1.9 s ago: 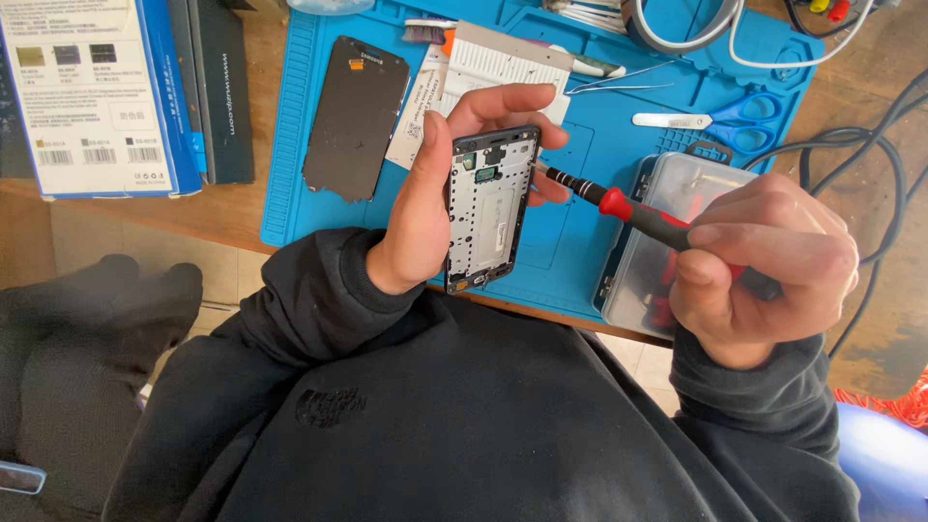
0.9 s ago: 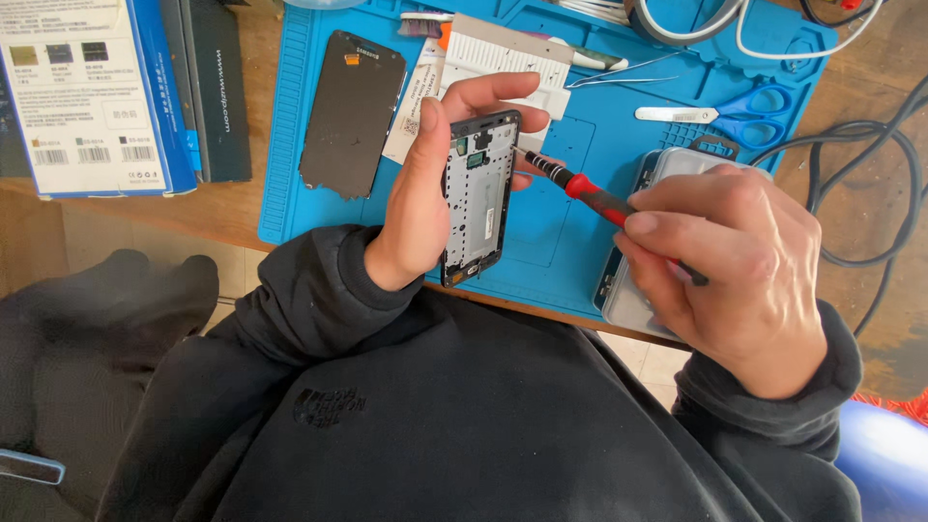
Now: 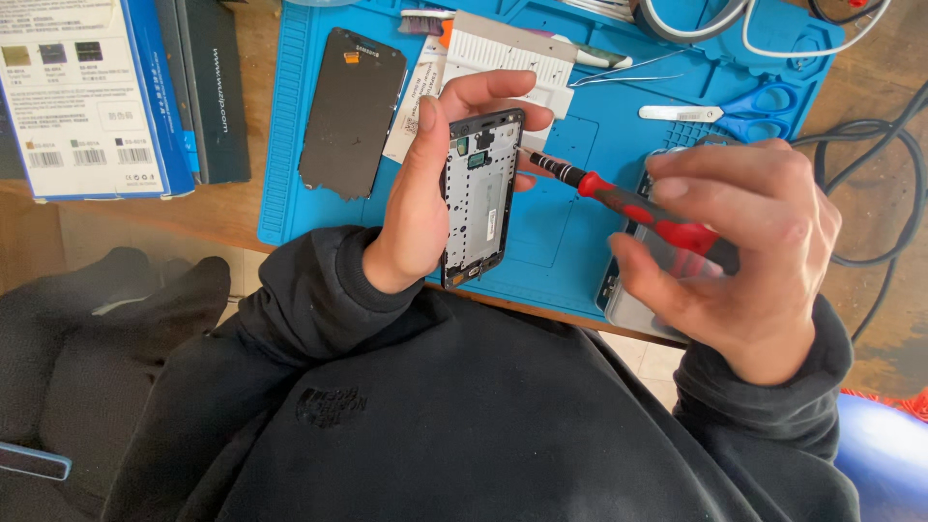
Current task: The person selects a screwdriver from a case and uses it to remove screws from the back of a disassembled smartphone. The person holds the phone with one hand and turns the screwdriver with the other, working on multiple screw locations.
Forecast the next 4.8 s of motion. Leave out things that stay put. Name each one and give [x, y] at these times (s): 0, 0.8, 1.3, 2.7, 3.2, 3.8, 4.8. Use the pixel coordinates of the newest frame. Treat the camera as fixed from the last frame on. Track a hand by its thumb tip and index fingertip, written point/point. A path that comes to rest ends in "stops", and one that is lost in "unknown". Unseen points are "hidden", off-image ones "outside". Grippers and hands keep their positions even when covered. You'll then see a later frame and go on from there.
red and black screwdriver: [626, 204] [633, 192] [627, 200] [641, 188] [642, 189] [635, 196] [633, 203]
right hand: [606, 234]/[665, 196] [635, 248]/[690, 175] [642, 211]/[679, 203] [650, 201]/[716, 182] [629, 246]/[703, 173] [651, 212]/[702, 199] [668, 226]/[689, 218]

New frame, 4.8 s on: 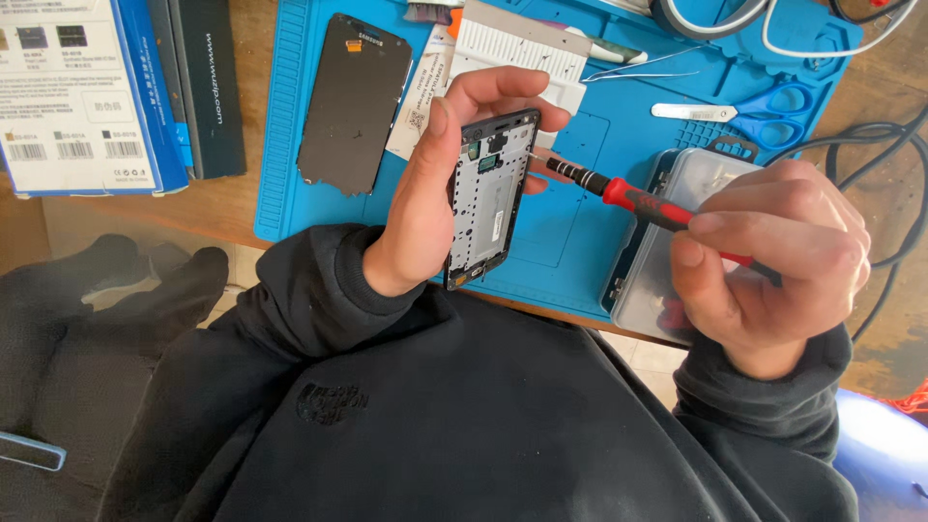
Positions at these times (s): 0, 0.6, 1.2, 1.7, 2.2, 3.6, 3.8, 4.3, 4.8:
red and black screwdriver: [650, 207] [598, 258] [654, 250] [583, 255] [582, 251] [580, 253] [578, 255] [566, 257] [541, 262]
left hand: [436, 126]/[532, 84] [431, 107]/[539, 83] [420, 101]/[535, 78] [436, 117]/[540, 85] [439, 125]/[540, 89] [438, 121]/[538, 89] [438, 119]/[535, 84] [432, 121]/[509, 65] [426, 113]/[503, 60]
right hand: [686, 233]/[707, 224] [634, 299]/[664, 270] [680, 271]/[713, 259] [617, 304]/[640, 268] [618, 296]/[639, 266] [612, 302]/[628, 269] [601, 298]/[620, 270] [577, 302]/[587, 238] [542, 309]/[542, 259]

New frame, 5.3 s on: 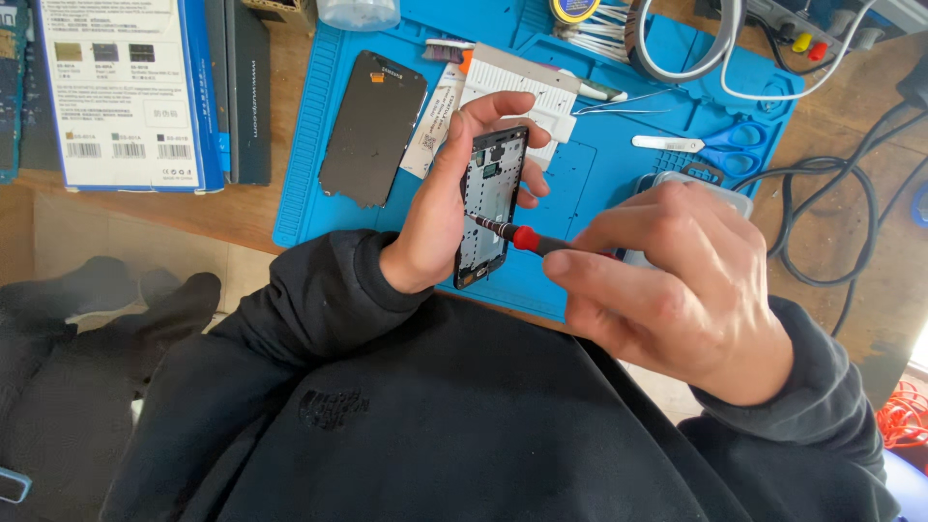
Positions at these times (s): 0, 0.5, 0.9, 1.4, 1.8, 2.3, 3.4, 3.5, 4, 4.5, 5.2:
red and black screwdriver: [554, 249] [561, 244] [554, 251] [565, 241] [568, 235] [559, 240] [558, 244] [566, 237] [566, 246] [560, 245] [560, 242]
left hand: [457, 129]/[528, 104] [468, 119]/[536, 111] [457, 126]/[534, 120] [463, 126]/[539, 121] [461, 126]/[538, 123] [461, 127]/[537, 118] [461, 124]/[539, 124] stops
right hand: [563, 309]/[558, 259] [577, 253]/[570, 235] [564, 261]/[546, 252] [544, 307]/[582, 213] [566, 261]/[589, 216] [580, 243]/[577, 236] [569, 253]/[563, 245] [550, 295]/[585, 211] [584, 267]/[586, 243] [577, 259]/[578, 241] [580, 260]/[584, 241]

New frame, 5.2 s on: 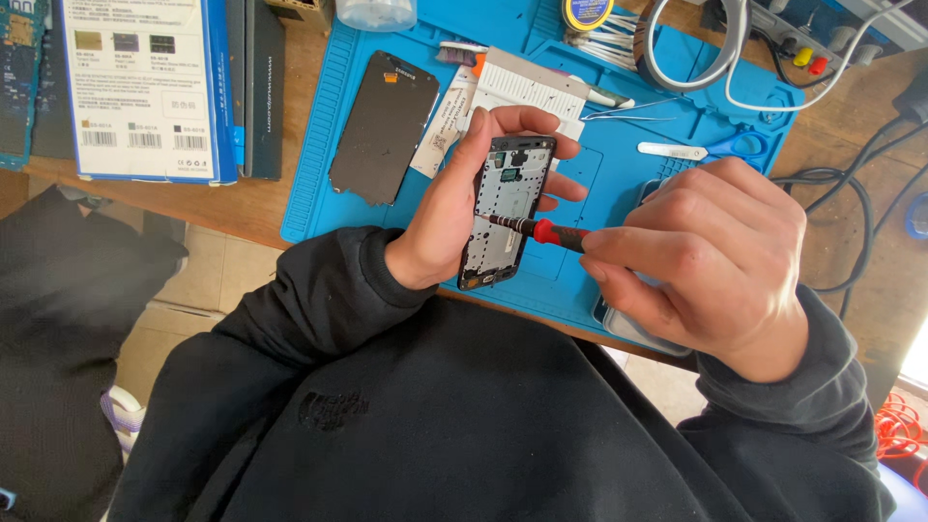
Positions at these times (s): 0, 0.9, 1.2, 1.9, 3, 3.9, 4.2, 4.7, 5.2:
right hand: [594, 257]/[597, 240] [598, 266]/[599, 243] [596, 268]/[598, 243] [601, 262]/[601, 240] [562, 316]/[589, 236] [595, 261]/[590, 252] [588, 262]/[588, 258] [581, 297]/[603, 229] [593, 291]/[593, 257]

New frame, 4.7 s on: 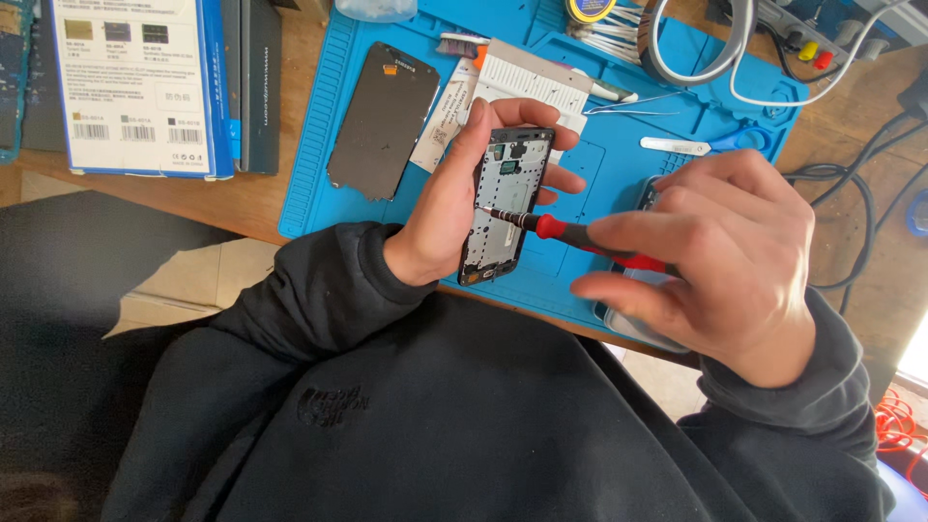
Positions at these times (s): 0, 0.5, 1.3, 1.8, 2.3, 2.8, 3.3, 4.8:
red and black screwdriver: [581, 238] [577, 244] [579, 247] [641, 233] [648, 234] [646, 233] [644, 234] [625, 228]
left hand: [482, 112]/[555, 122] [482, 115]/[556, 119] [484, 117]/[555, 121] [457, 101]/[543, 113] [455, 101]/[543, 112] [458, 103]/[544, 113] stops
right hand: [585, 294]/[608, 225] [598, 288]/[599, 254] [612, 299]/[601, 252] [659, 248]/[661, 239] [665, 229]/[659, 229] [674, 217]/[652, 238] [667, 223]/[653, 234] [585, 294]/[638, 204]

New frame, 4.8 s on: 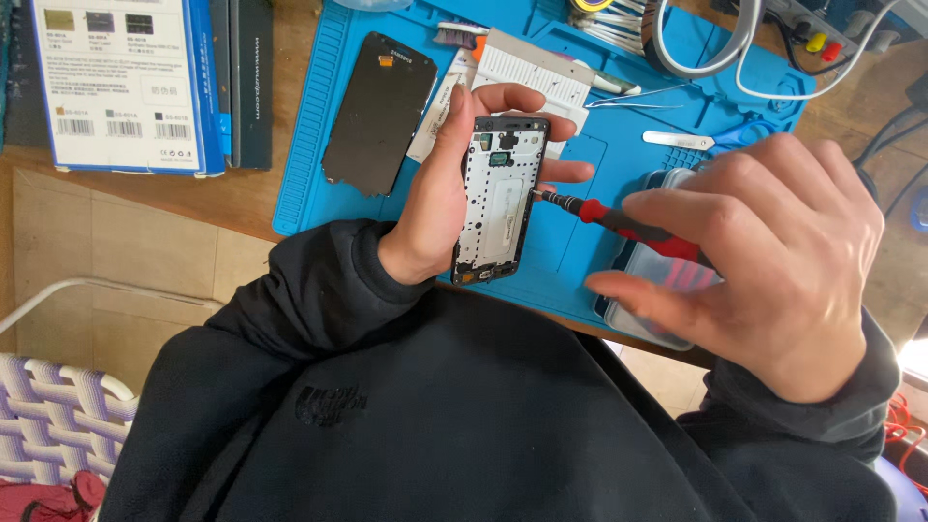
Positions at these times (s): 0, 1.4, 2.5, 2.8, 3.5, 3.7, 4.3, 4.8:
right hand: [586, 293]/[641, 202] [634, 245]/[629, 211] [658, 229]/[628, 220] [645, 221]/[636, 195] [646, 220]/[643, 202] [615, 257]/[656, 202] [623, 249]/[656, 210] [598, 268]/[644, 205]

